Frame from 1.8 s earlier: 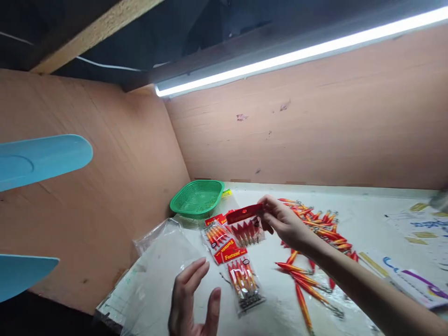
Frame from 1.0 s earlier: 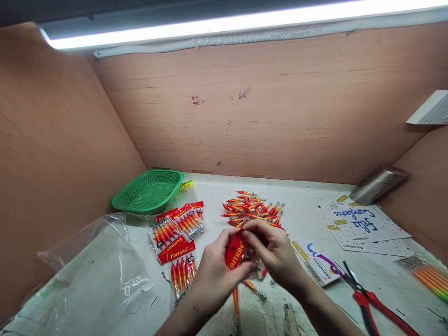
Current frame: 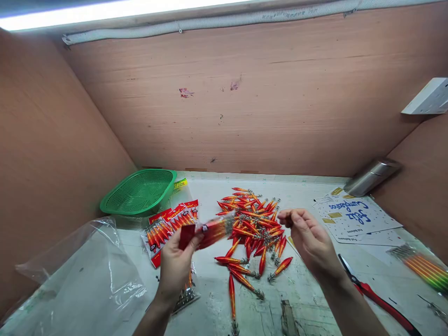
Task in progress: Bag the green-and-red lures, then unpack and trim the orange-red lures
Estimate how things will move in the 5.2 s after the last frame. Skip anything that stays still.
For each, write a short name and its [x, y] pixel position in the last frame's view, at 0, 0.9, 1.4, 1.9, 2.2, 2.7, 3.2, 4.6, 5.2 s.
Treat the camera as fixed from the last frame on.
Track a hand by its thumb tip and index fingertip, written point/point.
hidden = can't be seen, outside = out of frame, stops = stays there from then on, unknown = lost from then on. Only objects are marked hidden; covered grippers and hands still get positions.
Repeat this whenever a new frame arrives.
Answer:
clear lure packet with red header: [207, 231] [216, 202] [141, 210] [144, 302] hidden hidden hidden hidden hidden
clear lure packet with red header: [186, 287] [186, 287] [186, 287] [179, 281] [188, 257] [204, 264] [225, 219] [193, 249] [196, 258]
left hand: [202, 235]/[200, 231] [222, 198]/[221, 201] [142, 198]/[157, 198] [173, 266]/[180, 264] [174, 268]/[185, 270] [179, 286]/[193, 282] [209, 206]/[214, 211] [189, 213]/[191, 215] [195, 223]/[184, 229]
right hand: [294, 217]/[284, 221] [246, 210]/[248, 217] [204, 250]/[205, 246] [183, 257]/[184, 262] [221, 258]/[218, 252] [245, 250]/[246, 263] [252, 227]/[251, 233] [224, 236]/[220, 232] [229, 241]/[233, 254]

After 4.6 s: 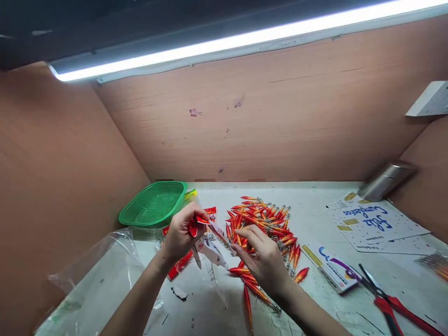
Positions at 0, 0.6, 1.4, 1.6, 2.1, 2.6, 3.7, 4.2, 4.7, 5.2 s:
clear lure packet with red header: [209, 255] [213, 263] hidden hidden hidden hidden hidden hidden hidden hidden
clear lure packet with red header: [217, 231] [214, 237] [229, 218] [220, 207] [200, 227] [191, 226] hidden hidden hidden hidden
clear lure packet with red header: hidden hidden hidden [206, 229] [208, 222] [214, 209] [226, 235] [232, 234] [234, 215] [200, 184]
left hand: [203, 221]/[205, 223] [209, 230]/[200, 236] [223, 202]/[221, 206] [216, 187]/[212, 192] [209, 201]/[207, 199] [206, 197]/[202, 200] [214, 234]/[216, 238] [217, 242]/[214, 248] [222, 202]/[223, 204] [193, 180]/[191, 185]
right hand: [236, 242]/[232, 238] [241, 248]/[246, 260] [256, 218]/[257, 225] [274, 211]/[274, 213] [296, 232]/[296, 234] [257, 231]/[256, 234] [250, 241]/[259, 239] [270, 216]/[272, 223] [238, 223]/[240, 232] [255, 215]/[257, 216]

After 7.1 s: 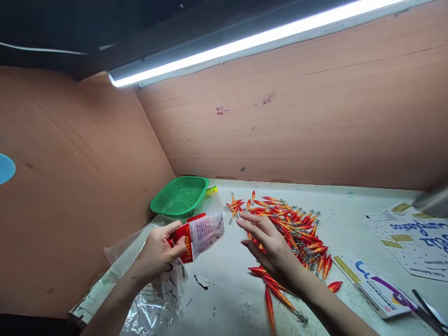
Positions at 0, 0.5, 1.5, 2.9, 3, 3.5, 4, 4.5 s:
clear lure packet with red header: [168, 289] [210, 296] hidden hidden hidden hidden hidden hidden
clear lure packet with red header: [199, 234] [257, 255] [250, 211] [195, 266] [197, 274] hidden hidden hidden
clear lure packet with red header: [198, 228] [198, 228] [198, 228] [223, 233] [226, 238] [240, 267] [247, 230] [235, 190]
left hand: [184, 236]/[175, 244] [228, 242]/[228, 241] [249, 203]/[245, 203] [208, 228]/[205, 234] [210, 231]/[208, 237] [225, 267]/[224, 277] [229, 225]/[229, 236] [240, 185]/[235, 190]
right hand: [247, 238]/[236, 223] [278, 235]/[268, 238] [271, 222]/[269, 212] [246, 254]/[242, 238] [250, 246]/[244, 237] [269, 242]/[274, 251] [281, 219]/[283, 229] [331, 232]/[327, 228]

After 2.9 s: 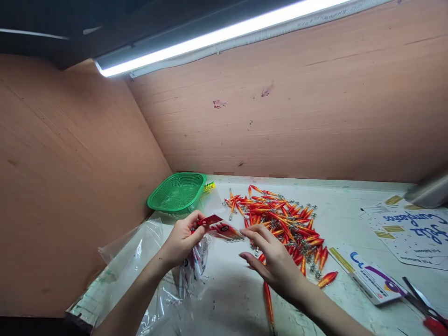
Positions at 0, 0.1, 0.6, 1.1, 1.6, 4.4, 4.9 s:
red-handled pliers: [428, 315] [428, 315] [428, 315] [428, 315] [428, 315] [436, 326] outside
clear lure packet with red header: [222, 229] [225, 234] [240, 262] [246, 225] [234, 186] hidden hidden
left hand: [207, 225]/[204, 230] [209, 227]/[207, 233] [225, 263]/[224, 272] [228, 221]/[228, 231] [239, 181]/[234, 185] unknown
right hand: [246, 249]/[241, 233] [249, 241]/[243, 232] [268, 237]/[274, 245] [281, 214]/[282, 224] [330, 225]/[325, 221] [436, 328]/outside [396, 298]/[362, 271]

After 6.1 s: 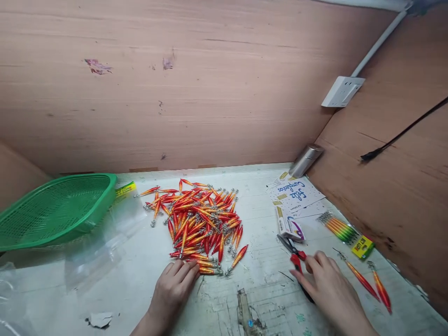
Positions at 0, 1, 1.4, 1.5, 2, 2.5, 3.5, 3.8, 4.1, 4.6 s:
red-handled pliers: [297, 259] [228, 221] [223, 204] [222, 200] [234, 205] [273, 269] [262, 268] stops
orange-red squid lure: hidden hidden hidden hidden [189, 228] [188, 220] [181, 251] [184, 259] stops
pile of orange-red lures: [202, 222] [201, 196] [197, 189] [198, 190] [192, 193] stops
left hand: [195, 271]/[199, 268] [192, 220]/[194, 222] [193, 208]/[193, 208] [189, 212]/[191, 214] [176, 230]/[189, 227] [185, 219]/[191, 218] [181, 249]/[185, 245] [183, 259]/[192, 252] [181, 259]/[193, 251] [179, 261]/[189, 253]
right hand: [292, 263]/[303, 271] [240, 225]/[238, 230] [233, 208]/[232, 212] [232, 204]/[234, 206] [253, 206]/[261, 218] [279, 278]/[281, 277] [227, 204]/[232, 210] [228, 204]/[231, 209] [228, 200]/[234, 206] [229, 194]/[239, 198]

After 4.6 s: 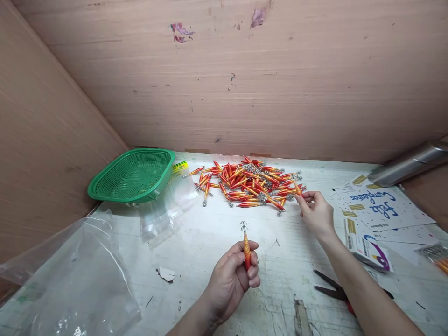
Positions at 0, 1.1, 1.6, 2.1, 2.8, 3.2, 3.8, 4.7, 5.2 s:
orange-red squid lure: [247, 253] [243, 247] [245, 248] [241, 252] [241, 254] [240, 253] [238, 250] [245, 257] [245, 257]
orange-red squid lure: [298, 191] [258, 250] [259, 254] [254, 256] [257, 268] [253, 253] [252, 249] [252, 253] [252, 253]
left hand: [247, 255]/[254, 248] [248, 250]/[255, 245] [250, 253]/[256, 247] [256, 259]/[253, 256] [255, 260]/[264, 262] [251, 250]/[255, 250] [238, 253]/[234, 237] [248, 190]/[249, 190] [236, 178]/[240, 175]
right hand: [294, 191]/[303, 198] [258, 262]/[254, 268] [258, 264]/[258, 269] [253, 268]/[256, 273] [346, 320]/[355, 306] [252, 260]/[252, 272] [249, 255]/[254, 271] [280, 203]/[279, 203] [279, 196]/[285, 200]

